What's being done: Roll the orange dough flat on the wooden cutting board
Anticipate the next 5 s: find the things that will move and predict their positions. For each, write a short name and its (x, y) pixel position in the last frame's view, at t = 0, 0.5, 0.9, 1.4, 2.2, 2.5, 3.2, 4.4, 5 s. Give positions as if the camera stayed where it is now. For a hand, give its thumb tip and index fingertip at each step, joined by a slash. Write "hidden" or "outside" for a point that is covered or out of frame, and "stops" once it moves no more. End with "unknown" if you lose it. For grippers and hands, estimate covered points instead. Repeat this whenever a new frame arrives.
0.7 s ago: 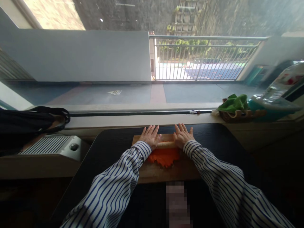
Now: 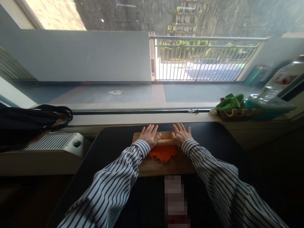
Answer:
wooden rolling pin: (165, 142) (166, 150) (166, 146) (165, 144) (167, 153) (167, 158) (164, 153) (163, 154) (163, 150)
left hand: (160, 134)/(157, 126) (161, 149)/(157, 137) (161, 141)/(157, 132) (160, 138)/(157, 130) (162, 156)/(157, 142) (162, 165)/(157, 149) (160, 157)/(155, 143) (159, 158)/(154, 143) (159, 150)/(153, 137)
right hand: (173, 132)/(174, 125) (175, 144)/(177, 135) (174, 138)/(176, 131) (173, 136)/(175, 128) (176, 151)/(177, 140) (177, 160)/(178, 146) (172, 149)/(174, 139) (171, 151)/(173, 140) (169, 143)/(172, 135)

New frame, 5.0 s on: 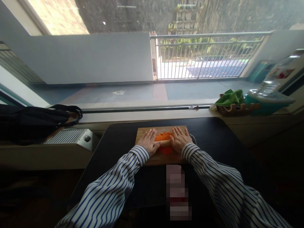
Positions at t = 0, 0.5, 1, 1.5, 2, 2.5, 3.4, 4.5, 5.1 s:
wooden rolling pin: (164, 143) (164, 139) (163, 136) (164, 136) (165, 142) (165, 142) (164, 135) (165, 137) (165, 146)
left hand: (161, 142)/(155, 132) (159, 130)/(155, 123) (158, 124)/(154, 118) (158, 125)/(154, 120) (160, 140)/(155, 131) (160, 135)/(155, 127) unknown
right hand: (170, 136)/(173, 129) (169, 128)/(171, 122) (169, 121)/(171, 116) (168, 123)/(171, 118) (170, 136)/(173, 129) (169, 132)/(173, 126) (168, 120)/(170, 116) (168, 126)/(170, 122) (172, 143)/(174, 133)

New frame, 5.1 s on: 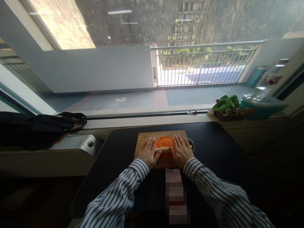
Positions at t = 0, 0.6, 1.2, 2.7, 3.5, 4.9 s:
wooden rolling pin: (164, 150) (164, 147) (164, 142) (165, 146) (165, 146) (165, 143)
left hand: (160, 152)/(156, 140) (160, 144)/(155, 135) (159, 134)/(155, 127) (161, 143)/(156, 135) (161, 143)/(156, 135) (162, 138)/(157, 132)
right hand: (171, 147)/(173, 138) (170, 140)/(172, 133) (168, 132)/(170, 126) (169, 141)/(171, 133) (169, 140)/(171, 133) (167, 135)/(170, 130)

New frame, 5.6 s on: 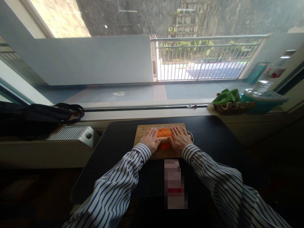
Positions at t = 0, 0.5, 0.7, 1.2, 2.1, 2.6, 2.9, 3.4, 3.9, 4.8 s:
left hand: (161, 138)/(157, 130) (161, 144)/(157, 134) (161, 138)/(157, 129) (160, 126)/(156, 120) (161, 130)/(157, 124) (161, 140)/(157, 132) (161, 146)/(158, 135) unknown
right hand: (169, 137)/(171, 128) (170, 143)/(172, 132) (169, 136)/(171, 128) (167, 124)/(169, 119) (167, 129)/(169, 123) (170, 139)/(171, 130) (171, 144)/(172, 134) (169, 133)/(170, 127) (168, 124)/(168, 118) (168, 131)/(170, 126)

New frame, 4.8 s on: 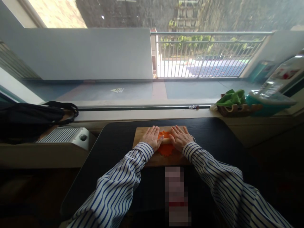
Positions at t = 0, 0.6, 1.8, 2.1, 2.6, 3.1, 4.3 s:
wooden rolling pin: (166, 141) (166, 147) (164, 135) (165, 139) (163, 146) (160, 150) (157, 151)
left hand: (163, 136)/(159, 128) (163, 148)/(160, 137) (160, 124)/(157, 119) (163, 134)/(160, 126) (150, 150)/(153, 143) (143, 151)/(146, 145) (145, 141)/(145, 133)
right hand: (170, 135)/(171, 128) (173, 149)/(173, 137) (168, 123)/(168, 118) (168, 132)/(169, 126) (174, 148)/(174, 137) (178, 153)/(176, 148) (169, 157)/(165, 148)

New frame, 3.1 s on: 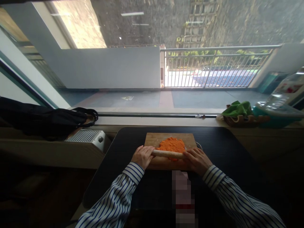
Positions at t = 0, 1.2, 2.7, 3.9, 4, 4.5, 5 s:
wooden rolling pin: (168, 154) (165, 155) (162, 158) (163, 156) (164, 155) (164, 147) (162, 149)
left hand: (153, 154)/(155, 149) (155, 145)/(155, 138) (156, 141)/(158, 139) (154, 144)/(154, 142) (151, 146)/(152, 146) (153, 151)/(153, 153) (154, 151)/(153, 142)
right hand: (185, 158)/(183, 153) (176, 161)/(173, 153) (170, 168)/(168, 157) (174, 166)/(170, 156) (178, 159)/(172, 152) (176, 143)/(169, 141) (165, 136)/(162, 134)

